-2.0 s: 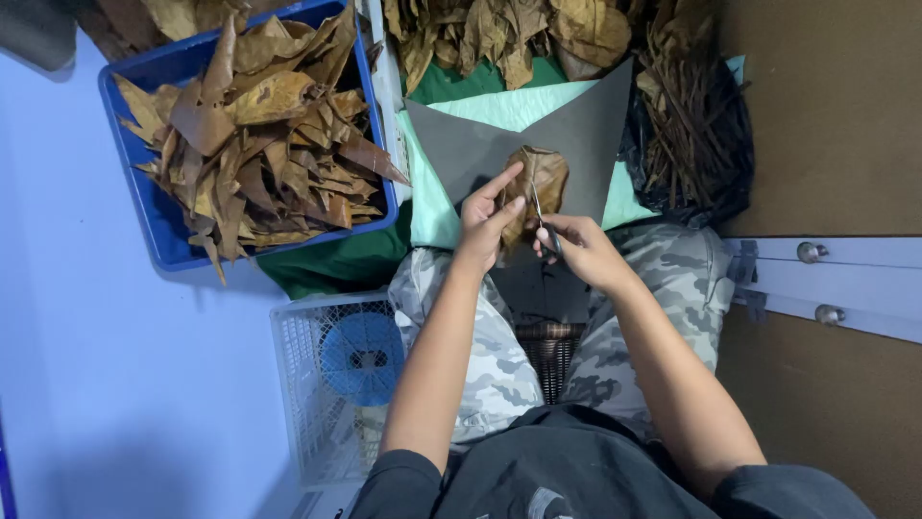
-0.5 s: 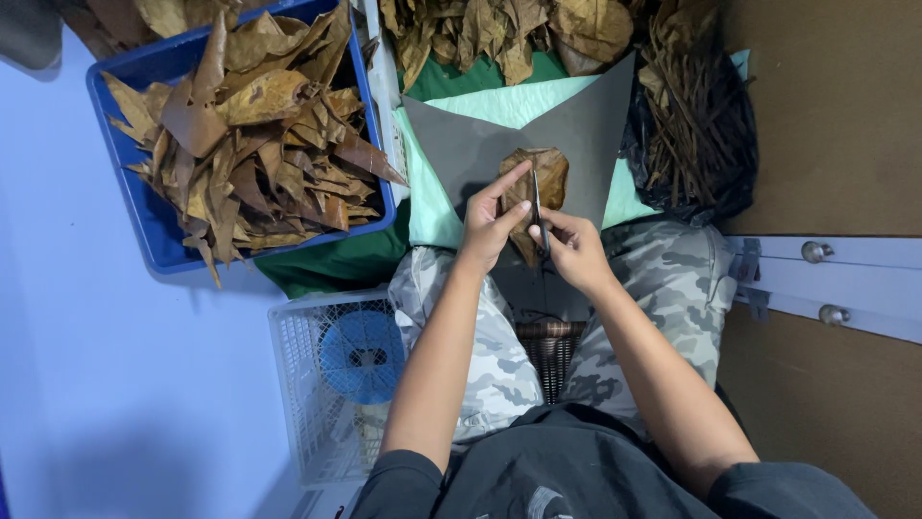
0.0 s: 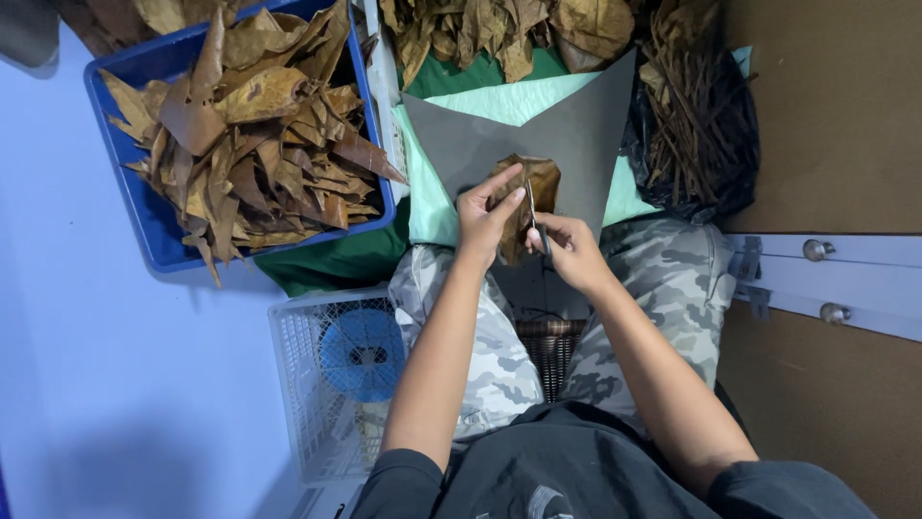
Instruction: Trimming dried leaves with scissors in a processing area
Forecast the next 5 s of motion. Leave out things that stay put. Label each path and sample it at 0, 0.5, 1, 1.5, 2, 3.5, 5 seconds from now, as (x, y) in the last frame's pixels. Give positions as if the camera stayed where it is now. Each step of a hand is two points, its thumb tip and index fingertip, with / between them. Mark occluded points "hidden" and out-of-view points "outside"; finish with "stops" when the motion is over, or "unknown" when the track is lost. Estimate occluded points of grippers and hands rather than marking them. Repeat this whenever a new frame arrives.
tan dried leaf half: (545, 187) (553, 185) (552, 185) (547, 183) (548, 190) (549, 194) (539, 222)
right hand: (524, 228)/(517, 222) (529, 214)/(522, 207) (529, 215)/(523, 203) (528, 217)/(524, 202) (525, 220)/(519, 213) (533, 220)/(526, 211) (528, 210)/(529, 201)

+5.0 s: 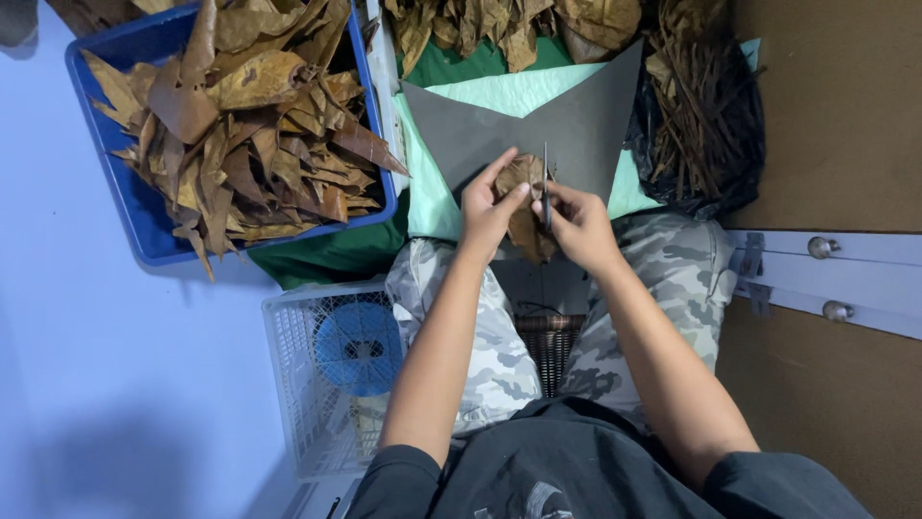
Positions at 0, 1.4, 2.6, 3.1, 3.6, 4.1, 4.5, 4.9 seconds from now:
black-handled scissors: (546, 199) (569, 152) (571, 142) stops
dried brown leaf with stem: (521, 199) (508, 209) (499, 181) (512, 180) (505, 180) (505, 162) (523, 165) (523, 180)
tan dried leaf half: (542, 216) (550, 137) (212, 95) stops
left hand: (524, 185)/(512, 147) (519, 188)/(503, 152) (515, 202)/(478, 183) (507, 199)/(503, 192) (499, 192)/(503, 191) (505, 185)/(504, 183) (512, 194)/(511, 189) (520, 216)/(519, 211)
right hand: (531, 204)/(532, 194) (579, 121)/(561, 87) (503, 174)/(493, 155) (536, 151)/(532, 145) (524, 167)/(525, 165) (526, 170)/(529, 175) (525, 182)/(537, 191) (571, 168)/(582, 151)

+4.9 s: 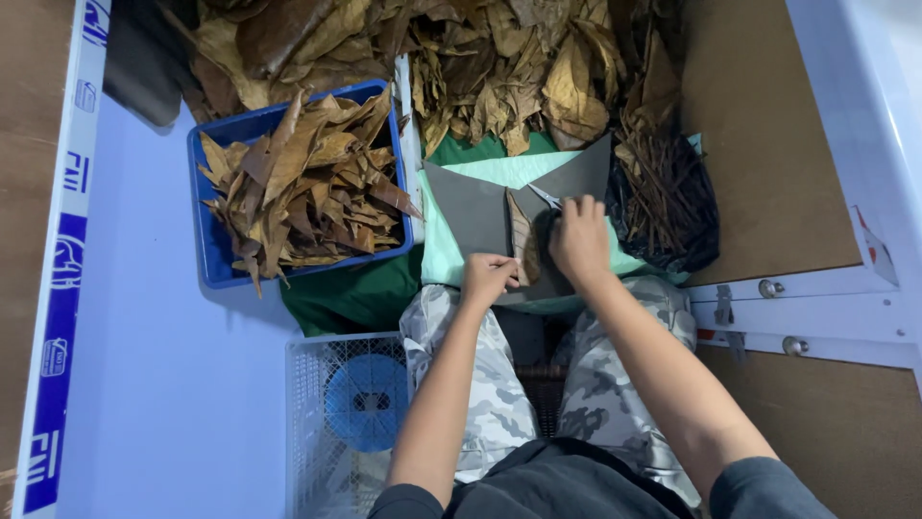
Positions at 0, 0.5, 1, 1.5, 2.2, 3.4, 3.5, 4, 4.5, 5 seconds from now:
black-handled scissors: (556, 206) (557, 228) (550, 259) (548, 294) (538, 301) (535, 293) (535, 294) (536, 293) (529, 303) (529, 302)
dried brown leaf with stem: (521, 236) (525, 238) (523, 230) (527, 225) (524, 222) (530, 222) (531, 223) (529, 219) (522, 222) (519, 220)
left hand: (519, 265)/(518, 263) (520, 272)/(517, 255) (523, 272)/(520, 251) (524, 276)/(522, 246) (520, 271)/(517, 240) (523, 270)/(522, 238) (524, 273)/(522, 242) (523, 264)/(520, 232) (522, 260)/(517, 243) (522, 260)/(514, 240)
right hand: (560, 227)/(568, 212) (559, 249)/(575, 239) (553, 276)/(564, 269) (549, 298)/(547, 311) (544, 309)/(538, 319) (531, 300)/(533, 318) (531, 299)/(532, 318) (531, 296)/(531, 317) (523, 309)/(524, 322) (524, 308)/(523, 321)

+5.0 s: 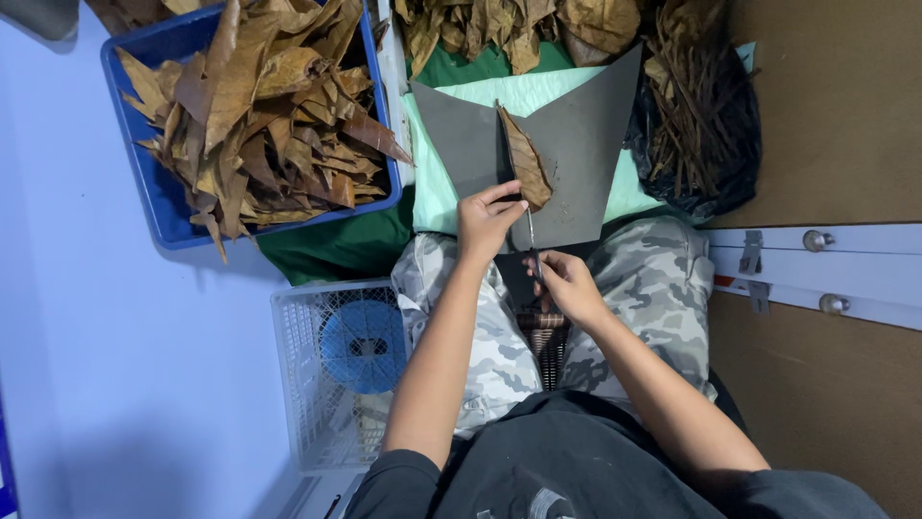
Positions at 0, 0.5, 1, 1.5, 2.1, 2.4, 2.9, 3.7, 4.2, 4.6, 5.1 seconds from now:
dried brown leaf with stem: (524, 159) (524, 157) (533, 162) (530, 160) (527, 163) (528, 162) (532, 164) (534, 165) (544, 167) (548, 167) (551, 168)
left hand: (527, 206)/(518, 182) (528, 213)/(517, 180) (532, 218)/(525, 183) (522, 200)/(519, 179) (531, 203)/(522, 184) (531, 203)/(521, 183) (529, 202)/(524, 183) (529, 202)/(528, 185) (531, 209)/(533, 187) (532, 216)/(539, 189) (535, 219)/(541, 188)

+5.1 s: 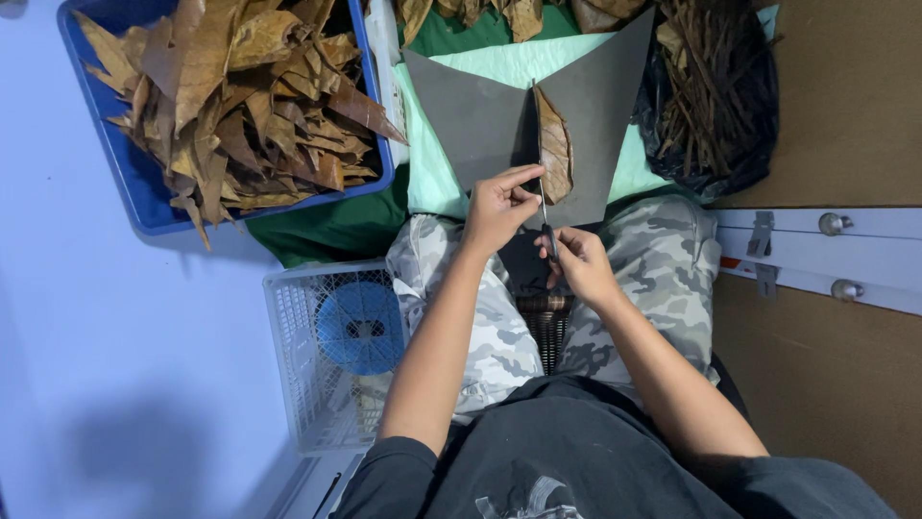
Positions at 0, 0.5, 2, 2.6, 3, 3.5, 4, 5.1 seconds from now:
left hand: (536, 200)/(543, 167) (537, 200)/(542, 165) (540, 205)/(547, 163) (543, 213)/(551, 163) (540, 214)/(550, 159) (543, 215)/(550, 158) (541, 220)/(551, 153) (548, 197)/(549, 158)

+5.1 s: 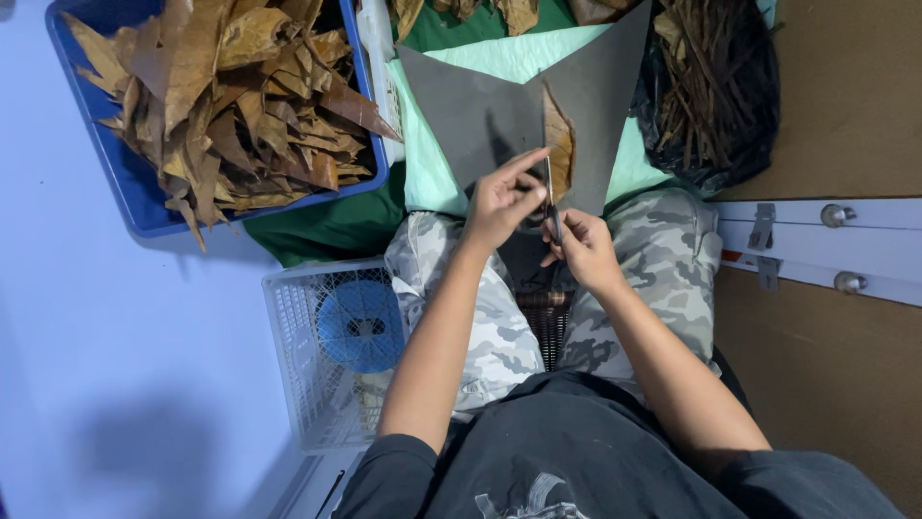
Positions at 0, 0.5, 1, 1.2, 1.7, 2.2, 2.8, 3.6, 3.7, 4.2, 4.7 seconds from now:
dried brown leaf with stem: (558, 144) (542, 152) (537, 157) (535, 157) (537, 157) (538, 157) (544, 163) stops
left hand: (545, 193)/(545, 153) (521, 158)/(522, 145) (528, 157)/(527, 154) (528, 158)/(527, 155) (528, 162)/(526, 157) (528, 162)/(526, 158) (540, 170)/(538, 170) (539, 173)/(538, 173) (541, 173)/(538, 173) (539, 173)/(536, 175) (539, 174)/(537, 181)

